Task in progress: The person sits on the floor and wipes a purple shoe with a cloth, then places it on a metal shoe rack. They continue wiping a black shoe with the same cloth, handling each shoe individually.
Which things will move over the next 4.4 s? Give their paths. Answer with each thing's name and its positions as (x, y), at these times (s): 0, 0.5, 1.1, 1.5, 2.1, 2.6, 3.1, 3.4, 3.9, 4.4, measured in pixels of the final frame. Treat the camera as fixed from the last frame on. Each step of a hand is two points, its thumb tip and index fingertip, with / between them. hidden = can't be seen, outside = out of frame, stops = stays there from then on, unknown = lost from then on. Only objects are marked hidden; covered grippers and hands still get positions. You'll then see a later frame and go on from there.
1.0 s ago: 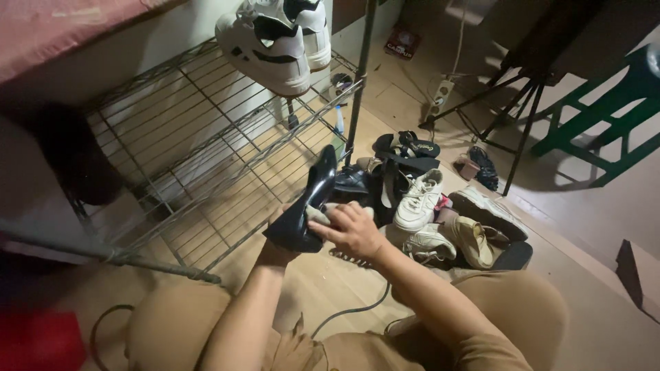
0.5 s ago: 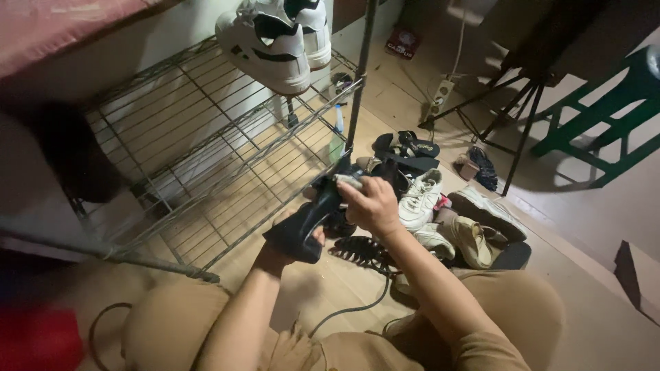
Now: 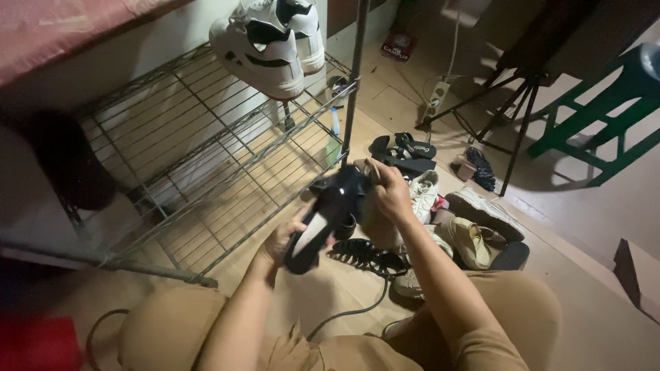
dark glossy wedge shoe: (326, 214) (336, 214) (320, 228) (320, 232) (325, 229) (318, 233) (326, 228) (313, 232) (308, 235) (298, 214)
beige wiping cloth: (375, 211) (353, 189) (336, 187) (323, 205) (350, 237) (322, 207) (361, 205) (319, 206) (317, 220) (328, 264)
left hand: (309, 231)/(318, 199) (329, 219)/(311, 194) (335, 241)/(315, 211) (338, 243)/(319, 219) (337, 253)/(314, 211) (329, 245)/(313, 216) (333, 243)/(323, 210) (300, 196)/(309, 228) (302, 206)/(305, 223) (292, 203)/(294, 213)
right hand: (377, 185)/(369, 163) (347, 198)/(352, 174) (340, 201)/(340, 190) (329, 219)/(317, 211) (342, 208)/(335, 191) (329, 222)/(313, 212) (358, 193)/(351, 173) (325, 231)/(311, 212) (328, 243)/(307, 224) (316, 256)/(302, 257)

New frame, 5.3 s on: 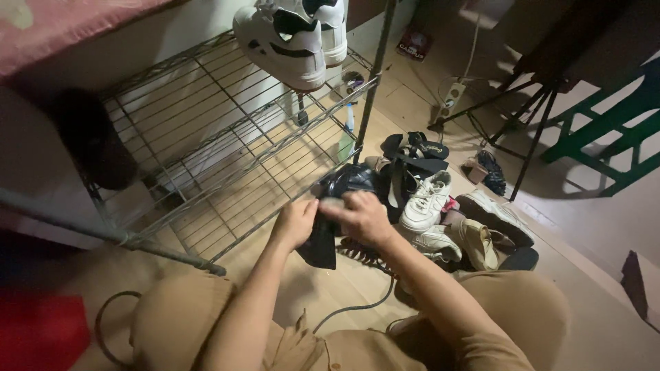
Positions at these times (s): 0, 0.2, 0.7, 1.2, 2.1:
dark glossy wedge shoe: (322, 229) (325, 227) (297, 181) (306, 187) (322, 195)
beige wiping cloth: (332, 205) (356, 209) (325, 216) (355, 260) (331, 270)
left hand: (315, 203)/(319, 210) (319, 205)/(323, 207) (300, 185)/(290, 188) (321, 194)/(305, 191) (312, 195)/(318, 189)
right hand: (338, 216)/(322, 208) (353, 201)/(340, 184) (331, 241)/(315, 224) (344, 226)/(335, 195) (344, 245)/(346, 220)

